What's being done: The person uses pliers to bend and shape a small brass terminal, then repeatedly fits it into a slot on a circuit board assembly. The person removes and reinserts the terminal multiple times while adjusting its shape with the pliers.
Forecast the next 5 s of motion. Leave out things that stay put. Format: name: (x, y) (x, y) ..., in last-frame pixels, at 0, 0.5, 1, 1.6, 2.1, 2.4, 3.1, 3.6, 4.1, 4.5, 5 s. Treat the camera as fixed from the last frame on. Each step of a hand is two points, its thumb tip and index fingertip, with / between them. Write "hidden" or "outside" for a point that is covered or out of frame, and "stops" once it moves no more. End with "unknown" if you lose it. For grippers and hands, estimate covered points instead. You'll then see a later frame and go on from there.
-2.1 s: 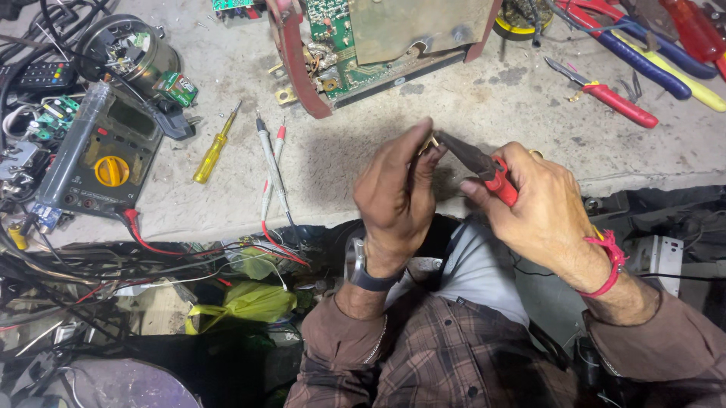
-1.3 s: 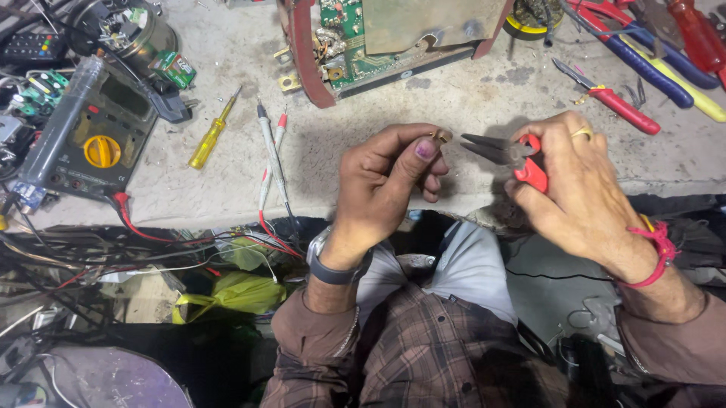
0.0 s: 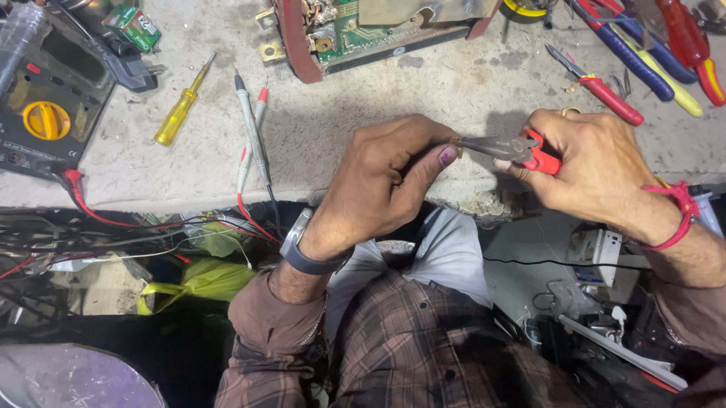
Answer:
red-handled long-nose pliers: (530, 153) (518, 138) (492, 146) (499, 129) (505, 115) (508, 100) (500, 117) (483, 117) (471, 109) (470, 106) (478, 77)
small brass terminal: (456, 145) (445, 108) (449, 110) (471, 85) (505, 70) (521, 55) (501, 57) (477, 56) (459, 46) (460, 42) (463, 64)
left hand: (453, 151)/(456, 143) (428, 119)/(443, 103) (440, 114)/(447, 102) (462, 94)/(468, 79) (490, 88)/(498, 67) (513, 62)/(516, 38) (491, 75)/(493, 54) (462, 71)/(464, 58) (444, 63)/(446, 49) (444, 51)/(446, 48) (509, 82)/(488, 34)
right hand: (515, 165)/(544, 146) (490, 153)/(498, 134) (466, 161)/(487, 148) (472, 147)/(470, 123) (469, 117)/(475, 121) (465, 100)/(462, 93) (469, 119)/(473, 111) (453, 125)/(452, 103) (451, 122)/(442, 102) (440, 109)/(437, 100) (437, 127)/(441, 113)

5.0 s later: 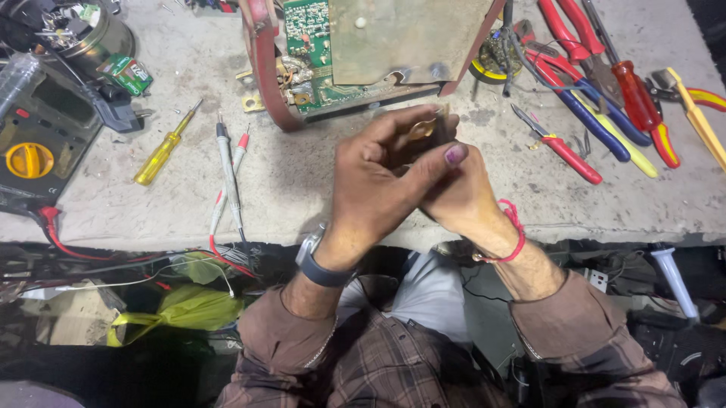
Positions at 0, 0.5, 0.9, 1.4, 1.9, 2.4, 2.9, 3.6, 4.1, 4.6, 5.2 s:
red-handled long-nose pliers: (444, 136) (443, 166) (442, 152) (458, 169) (457, 174) (446, 173) (442, 174) (439, 171) (446, 171) stops
small brass terminal: (424, 128) (417, 156) (425, 114) (409, 123) (418, 127) (417, 134) (420, 142) (410, 143) (429, 148) (423, 150) (422, 143)
left hand: (456, 154)/(440, 109) (492, 167)/(467, 123) (497, 167)/(466, 127) (390, 135)/(397, 123) (398, 136)/(407, 124) (397, 141)/(409, 126) (400, 155)/(407, 144) (402, 153)/(401, 145) (425, 162)/(418, 153) (415, 160)/(410, 153) (417, 155)/(414, 145)
right hand: (405, 179)/(409, 166) (417, 181)/(426, 172) (404, 169)/(415, 158) (434, 191)/(428, 166) (436, 191)/(440, 168) (424, 188)/(438, 176) (409, 176)/(409, 165) (415, 194)/(399, 148) (417, 175)/(404, 160) (423, 190)/(405, 168) (422, 184)/(409, 163)

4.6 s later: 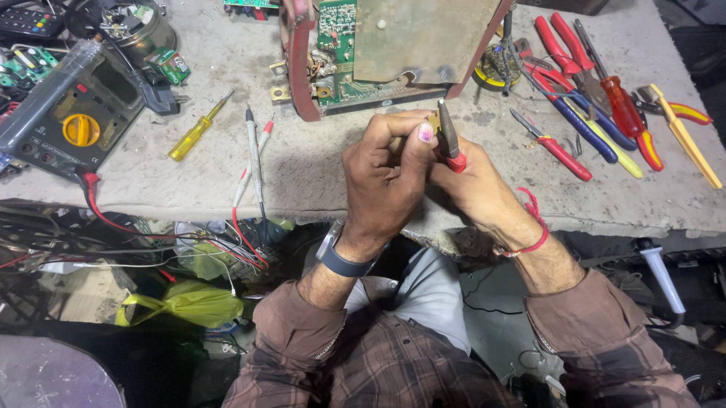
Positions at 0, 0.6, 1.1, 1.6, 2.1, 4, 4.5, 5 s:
red-handled long-nose pliers: (454, 156) (452, 155) (447, 150) (543, 146) (535, 144) stops
small brass terminal: (433, 121) (432, 118) (413, 117) (350, 130) (379, 132) (321, 76) (320, 89) (320, 90)
red-framed circuit board assembly: (388, 48) (388, 48) (388, 48) (388, 48) (388, 48) hidden (409, 22) (399, 25)
left hand: (426, 129)/(421, 125) (428, 126)/(425, 120) (401, 122)/(402, 112) (337, 132)/(341, 124) (371, 142)/(366, 136) unknown
right hand: (429, 174)/(414, 155) (429, 168)/(417, 150) (429, 171)/(436, 153) (519, 162)/(552, 139) (388, 135)/(389, 114) (336, 67)/(331, 60) (340, 79)/(326, 71) (341, 81)/(336, 78)

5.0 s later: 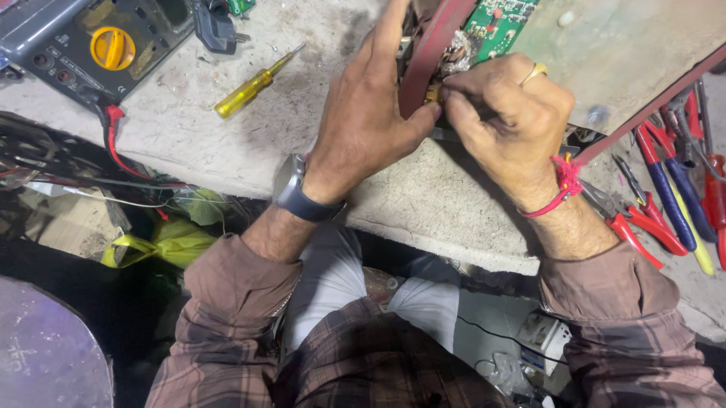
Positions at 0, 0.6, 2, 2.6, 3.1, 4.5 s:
small brass terminal: (434, 94) (440, 61) (449, 55) (446, 53) (445, 52) (441, 47)
red-framed circuit board assembly: (567, 45) (573, 9) (571, 3) outside outside outside
left hand: (436, 106)/outside (441, 71)/outside (437, 60)/outside (437, 60)/(390, 8) (439, 59)/(394, 19) (443, 57)/(398, 34)
right hand: (462, 90)/(462, 88) (465, 66)/(458, 54) (481, 55)/(480, 47) (475, 65)/(471, 52) (477, 67)/(469, 52) (465, 59)/(462, 44)

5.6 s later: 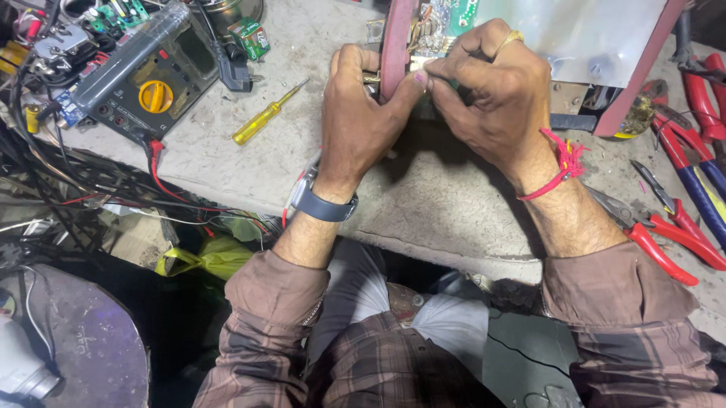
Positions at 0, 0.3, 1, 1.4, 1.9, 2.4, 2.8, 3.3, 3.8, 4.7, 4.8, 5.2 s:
red-framed circuit board assembly: (533, 32) (531, 35) (525, 34) (525, 32) (521, 29) (521, 23) (524, 26) (530, 27) (533, 32) (525, 51) stops
left hand: (416, 76)/(384, 67) (415, 93)/(381, 63) (412, 96)/(376, 63) (416, 97)/(376, 63) (417, 97)/(376, 64) (419, 90)/(373, 64) (421, 86)/(374, 65) (422, 78)/(377, 66) (424, 81)/(382, 75) (416, 89)/(382, 79) stops
right hand: (436, 78)/(435, 70) (438, 81)/(435, 69) (428, 80)/(428, 62) (427, 82)/(428, 64) (432, 84)/(427, 64) (433, 88)/(434, 73) (451, 87)/(433, 72) (451, 78)/(436, 66) (476, 70)/(463, 48) (634, 226)/(635, 216) (635, 247)/(632, 235) (578, 260)/(584, 264)

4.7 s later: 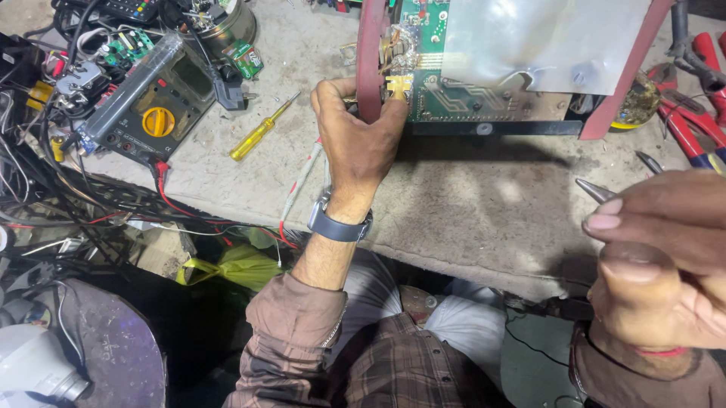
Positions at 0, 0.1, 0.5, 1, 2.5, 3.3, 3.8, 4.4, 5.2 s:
red-framed circuit board assembly: (501, 51) (502, 52) (501, 54) (502, 57) (502, 57) (499, 62) (500, 67) (497, 68) (502, 58)
right hand: (605, 228)/(607, 217) (611, 249)/(610, 236) (564, 262)/(573, 266) (518, 254)/(529, 262) (513, 253)/(526, 261) (510, 255)/(524, 261) (509, 259)/(524, 266) (513, 268)/(519, 269) (523, 256)/(534, 262)

